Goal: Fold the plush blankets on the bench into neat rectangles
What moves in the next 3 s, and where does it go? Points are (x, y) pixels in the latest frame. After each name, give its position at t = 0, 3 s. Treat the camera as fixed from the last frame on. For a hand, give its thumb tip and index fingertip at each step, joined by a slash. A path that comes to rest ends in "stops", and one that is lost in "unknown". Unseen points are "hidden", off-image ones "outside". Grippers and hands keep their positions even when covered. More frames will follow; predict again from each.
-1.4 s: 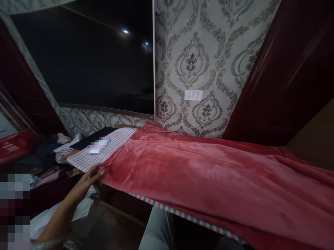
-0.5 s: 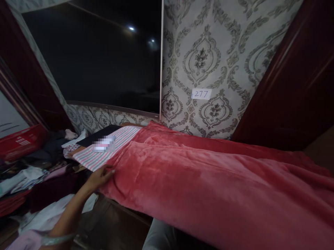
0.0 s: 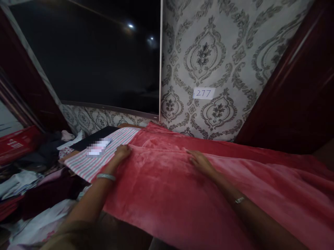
pink-red plush blanket: (214, 201) (167, 171)
left hand: (131, 148)/(129, 148) (119, 169)/(117, 164)
right hand: (190, 157)/(184, 152) (150, 138)/(152, 140)

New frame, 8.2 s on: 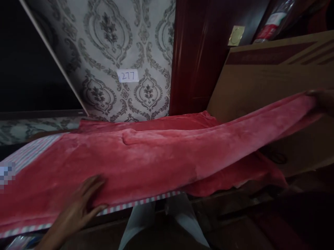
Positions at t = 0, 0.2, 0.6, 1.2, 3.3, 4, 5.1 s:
left hand: (104, 203)/(105, 180) (116, 203)/(119, 183) (113, 195)/(121, 185) (119, 172)/(125, 169) (153, 140)/(156, 136) (154, 141)/(158, 139) (154, 135)/(155, 133)

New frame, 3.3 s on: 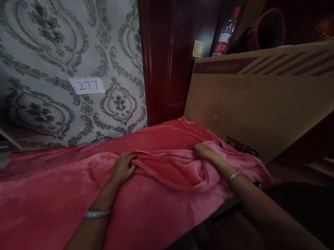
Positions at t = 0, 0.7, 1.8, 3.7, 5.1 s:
pink-red plush blanket: (141, 198) (136, 203) (133, 190) (144, 174) (146, 201)
right hand: (195, 152)/(191, 152) (178, 143)/(175, 145) unknown

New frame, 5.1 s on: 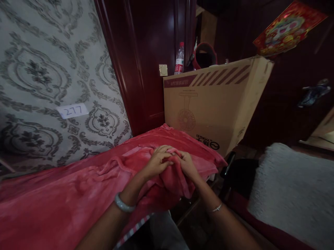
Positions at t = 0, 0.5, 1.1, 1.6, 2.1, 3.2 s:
pink-red plush blanket: (112, 191) (139, 170) (151, 163) (147, 167) (98, 199) (109, 201)
left hand: (173, 162)/(176, 161) (158, 109)/(157, 109) (153, 100)/(152, 100) (162, 110)/(163, 106) (168, 146)/(170, 136) (125, 170)/(124, 174)
right hand: (172, 154)/(168, 155) (197, 155)/(192, 149) (219, 156)/(217, 156) (208, 155)/(214, 146) (189, 140)/(190, 139) (209, 122)/(213, 118)

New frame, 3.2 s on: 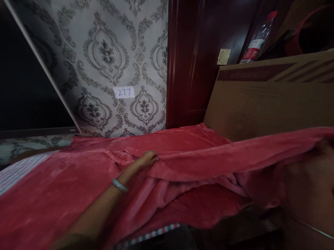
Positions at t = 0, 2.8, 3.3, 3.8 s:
pink-red plush blanket: (144, 184) (159, 163) (161, 160) (164, 160)
left hand: (158, 159)/(156, 161) (137, 135)/(135, 135) (137, 137)/(137, 138) (165, 145)/(162, 146)
right hand: (304, 139)/(317, 134) (205, 127)/(205, 128) (202, 132)/(203, 132) (227, 152)/(228, 154)

